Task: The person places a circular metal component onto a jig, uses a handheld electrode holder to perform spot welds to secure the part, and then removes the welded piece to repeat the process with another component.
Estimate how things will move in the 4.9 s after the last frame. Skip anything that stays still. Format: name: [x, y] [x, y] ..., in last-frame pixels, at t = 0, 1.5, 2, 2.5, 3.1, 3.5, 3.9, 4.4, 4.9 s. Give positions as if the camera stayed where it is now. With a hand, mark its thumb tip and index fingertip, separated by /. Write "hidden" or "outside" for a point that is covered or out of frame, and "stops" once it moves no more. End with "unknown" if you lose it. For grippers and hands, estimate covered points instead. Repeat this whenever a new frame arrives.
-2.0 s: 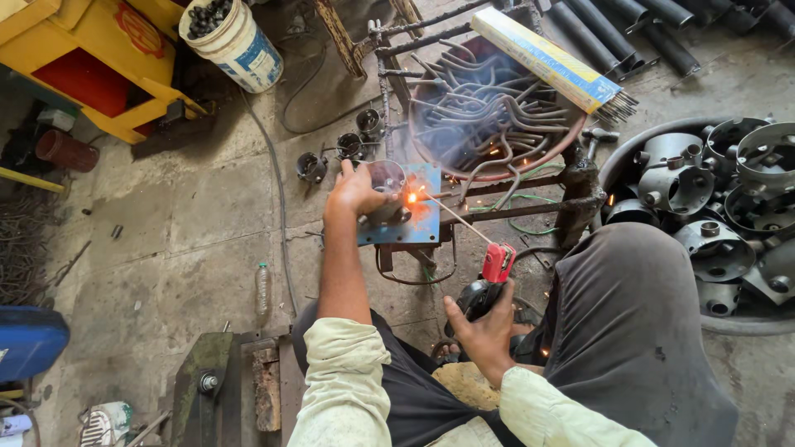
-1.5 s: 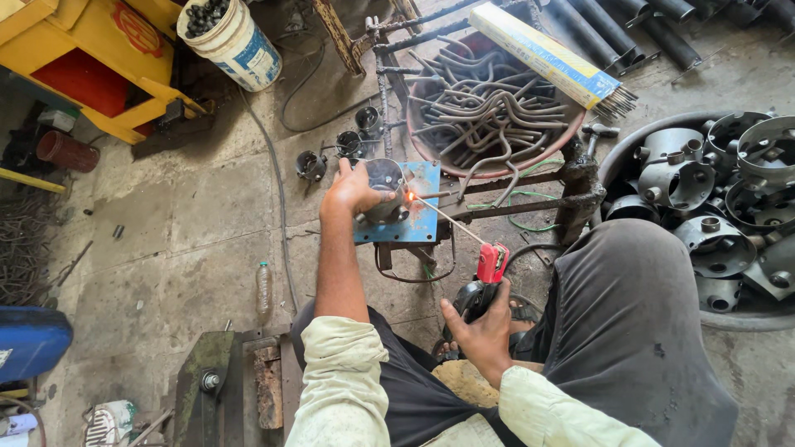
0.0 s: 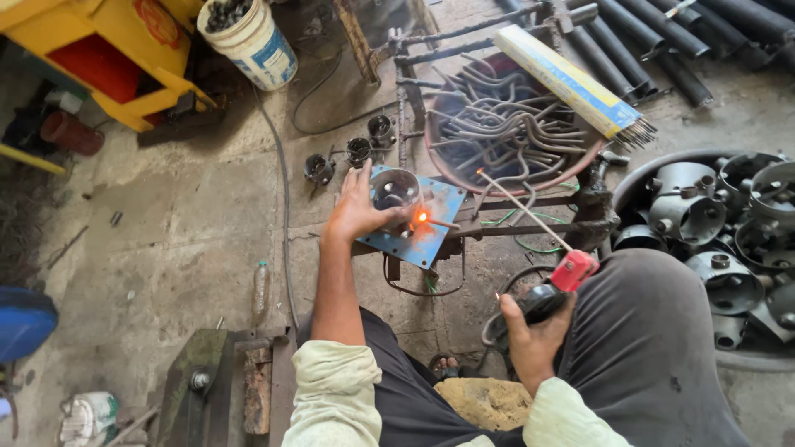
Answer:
red and black electrode holder: [547, 296] [633, 174] [610, 168] [616, 172] [606, 184] [614, 187] [587, 185] [551, 178] [572, 181]
steel ring with welded cross rod: [395, 196] [327, 169] [378, 170] [320, 162] [286, 268] [290, 205] [309, 183] [341, 194] [337, 197]
blue jig plate: [412, 219] [391, 221] stops
left hand: [403, 216]/[366, 156] [336, 211]/[287, 180] [351, 195]/[345, 183] [326, 193]/[265, 166] [281, 253]/[241, 272] [284, 214]/[244, 208] [297, 206]/[243, 173] [356, 223]/[292, 180] [353, 232]/[282, 178]
right hand: [506, 299]/[548, 282] [614, 164]/[619, 172] [584, 169]/[611, 153] [595, 176]/[617, 152] [596, 177]/[600, 168] [605, 180]/[613, 166] [550, 195]/[587, 169] [521, 196]/[545, 164] [544, 192]/[564, 164]

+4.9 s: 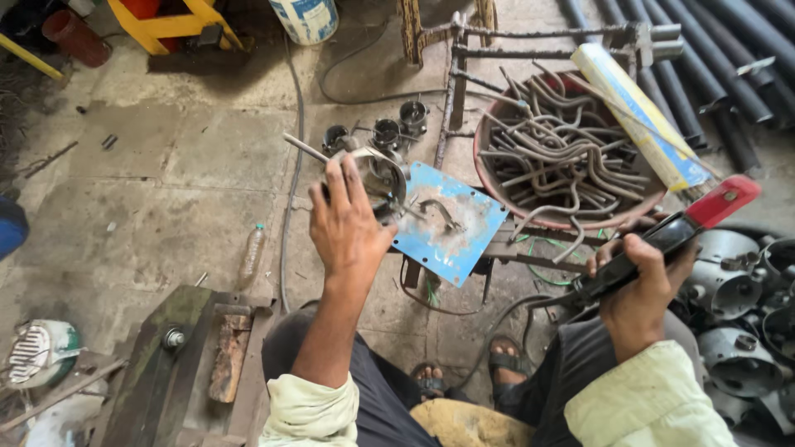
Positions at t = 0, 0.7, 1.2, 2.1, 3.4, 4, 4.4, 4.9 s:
red and black electrode holder: [671, 238] [680, 233] [682, 235] [664, 245] outside outside outside outside
steel ring with welded cross rod: [370, 181] [384, 163] [433, 194] [314, 180] stops
left hand: [398, 230]/[339, 155] [382, 202]/[383, 181] [417, 221]/[401, 208] [276, 164]/[230, 135] [654, 382]/[695, 366] [694, 318]/[702, 305] [657, 346]/[691, 310] [675, 338]/[675, 322]
right hand: [637, 243]/[661, 216] [652, 236]/[670, 219] [659, 236]/[674, 219] [654, 238]/[636, 241] outside outside outside outside

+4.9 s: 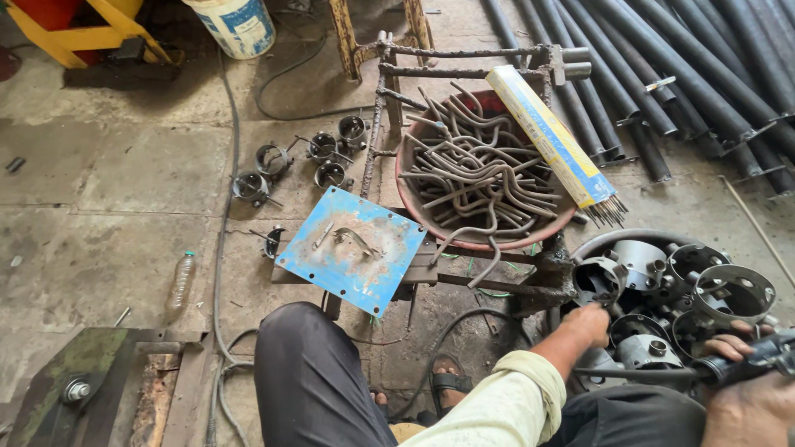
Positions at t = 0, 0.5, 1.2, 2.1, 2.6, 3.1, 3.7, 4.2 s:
red and black electrode holder: [768, 355] [759, 366] [614, 285] hidden hidden hidden hidden hidden
steel ring with holes and sockets: [598, 281] [707, 230] [349, 221] [327, 251] [325, 251] [277, 233] [278, 237] [285, 237]
bent steel rod: hidden hidden hidden hidden [499, 225] [391, 193] [381, 224] [384, 227]
left hand: [607, 338]/[607, 323] [679, 250]/[665, 222] [310, 212]/[301, 194] [293, 240]/[290, 222] [283, 232]/[290, 223] [218, 233]/[230, 226] [218, 233]/[229, 222] [230, 233]/[240, 223]
right hand: [783, 335]/[769, 330] outside [654, 277]/[610, 255] [630, 297]/[642, 274] [520, 239]/[516, 239] [420, 195]/[420, 194] [409, 240]/[409, 233] [413, 251]/[420, 235]

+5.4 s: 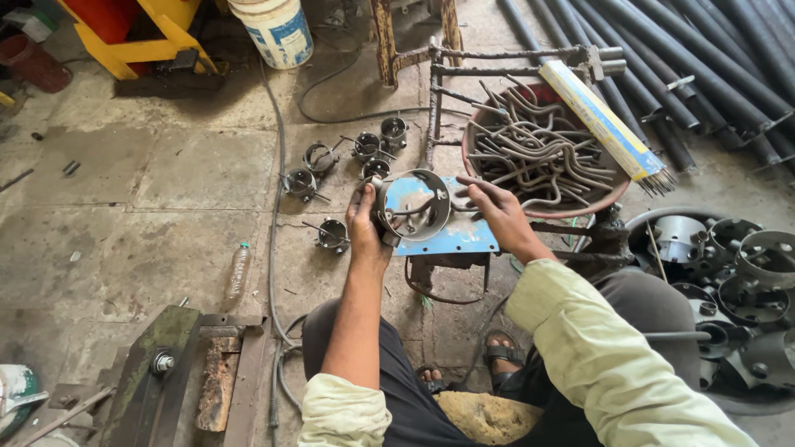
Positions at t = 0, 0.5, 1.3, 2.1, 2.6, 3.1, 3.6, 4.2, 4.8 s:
red and black electrode holder: hidden hidden hidden hidden hidden hidden hidden [714, 373] [772, 284]
steel ring with holes and sockets: [414, 207] [437, 210] [442, 198] [444, 194] [438, 200] [435, 209] [441, 198] [453, 199] [437, 205]
bent steel rod: [435, 202] [438, 199] [441, 193] [443, 189] [437, 198] [430, 210] [446, 201] [452, 204] [436, 208]
left hand: [367, 187]/[374, 182] [399, 185]/[400, 176] [413, 188]/[414, 176] [416, 192]/[415, 181] [355, 186]/[352, 182] [359, 196]/[354, 190] [461, 214]/[418, 165] [450, 219]/[422, 168] [435, 221]/[410, 171]
right hand: [470, 190]/[458, 179] [467, 213]/[456, 205] [457, 228]/[459, 215] [465, 207]/[470, 198] [460, 208]/[467, 202] [466, 212]/[469, 211] [627, 204]/[619, 197] [729, 363]/[685, 361] [766, 307]/[737, 276]

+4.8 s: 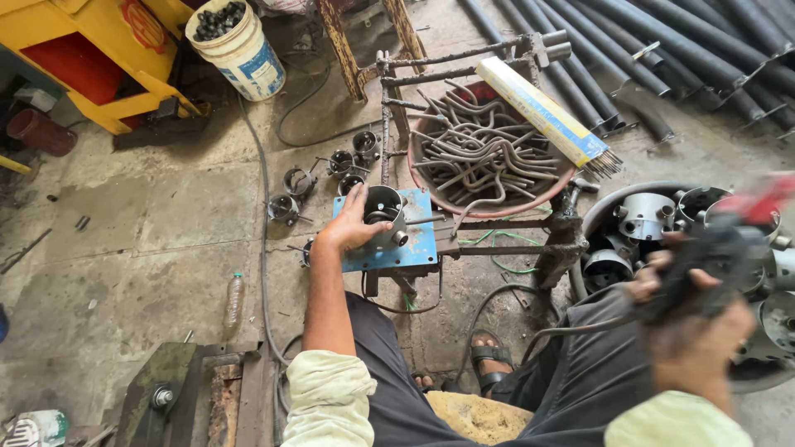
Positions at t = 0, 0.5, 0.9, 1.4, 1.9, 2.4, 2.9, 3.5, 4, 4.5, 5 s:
red and black electrode holder: [714, 255] [525, 278] [705, 286] [728, 375] [732, 366] stops
left hand: [390, 228]/[362, 182] [391, 228]/[362, 183] [388, 228]/[363, 180] [311, 201]/[284, 196] [309, 221]/[321, 239] [322, 228]/[332, 232] [323, 229]/[332, 232] [326, 225]/[333, 230] [325, 226]/[329, 231] [325, 227]/[330, 235] [313, 234]/[318, 242]
right hand: [700, 282]/[674, 250] [489, 307]/[540, 268] [692, 294]/[678, 291] [715, 348]/[712, 344] [478, 247]/[476, 245] [460, 243]/[462, 250] [464, 241]/[462, 252] [465, 242]/[463, 242] [462, 240]/[458, 244] [460, 242]/[456, 246] [448, 243]/[445, 251]

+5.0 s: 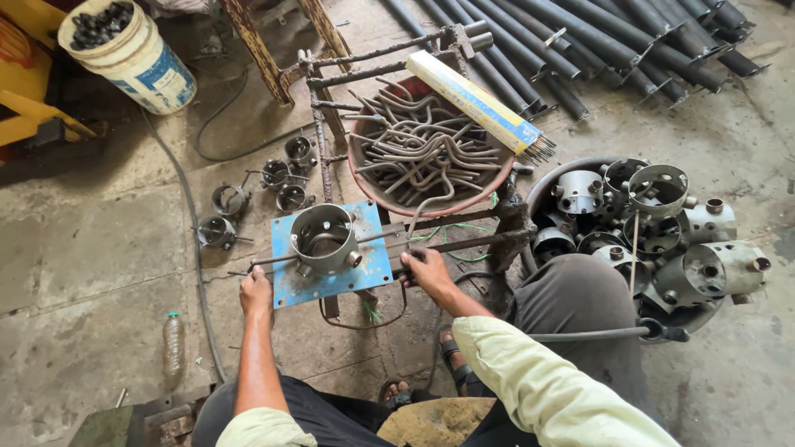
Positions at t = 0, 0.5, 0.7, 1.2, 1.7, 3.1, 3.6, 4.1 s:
steel ring with holes and sockets: [324, 238] [325, 258] [399, 250] [533, 238] [517, 234] [518, 228] [525, 235] [532, 240]
bent steel rod: [324, 241] [326, 260] [400, 251] [533, 240] [517, 235] [518, 232] [525, 236] [530, 240]
blue jig plate: [329, 253] [336, 265] [409, 251] [532, 245] [513, 242] [518, 243] [527, 251] [532, 254]
red basin of bent rods: [430, 147] [430, 147] [430, 147] [430, 147] [430, 147] [439, 148] [444, 158] [420, 148]
left hand: [255, 262]/[262, 268] [257, 280]/[269, 285] [322, 272]/[334, 278] [442, 256]/[446, 258] [430, 248]/[432, 251] [348, 142]/[340, 149] [372, 123]/[368, 121] [346, 109]/[337, 105]
right hand: [403, 254]/[400, 262] [430, 257]/[423, 259] [500, 230]/[493, 228] [619, 232]/[615, 228] [582, 235]/[574, 234] [585, 235]/[583, 234] [593, 240]/[590, 241] [601, 246]/[596, 245]

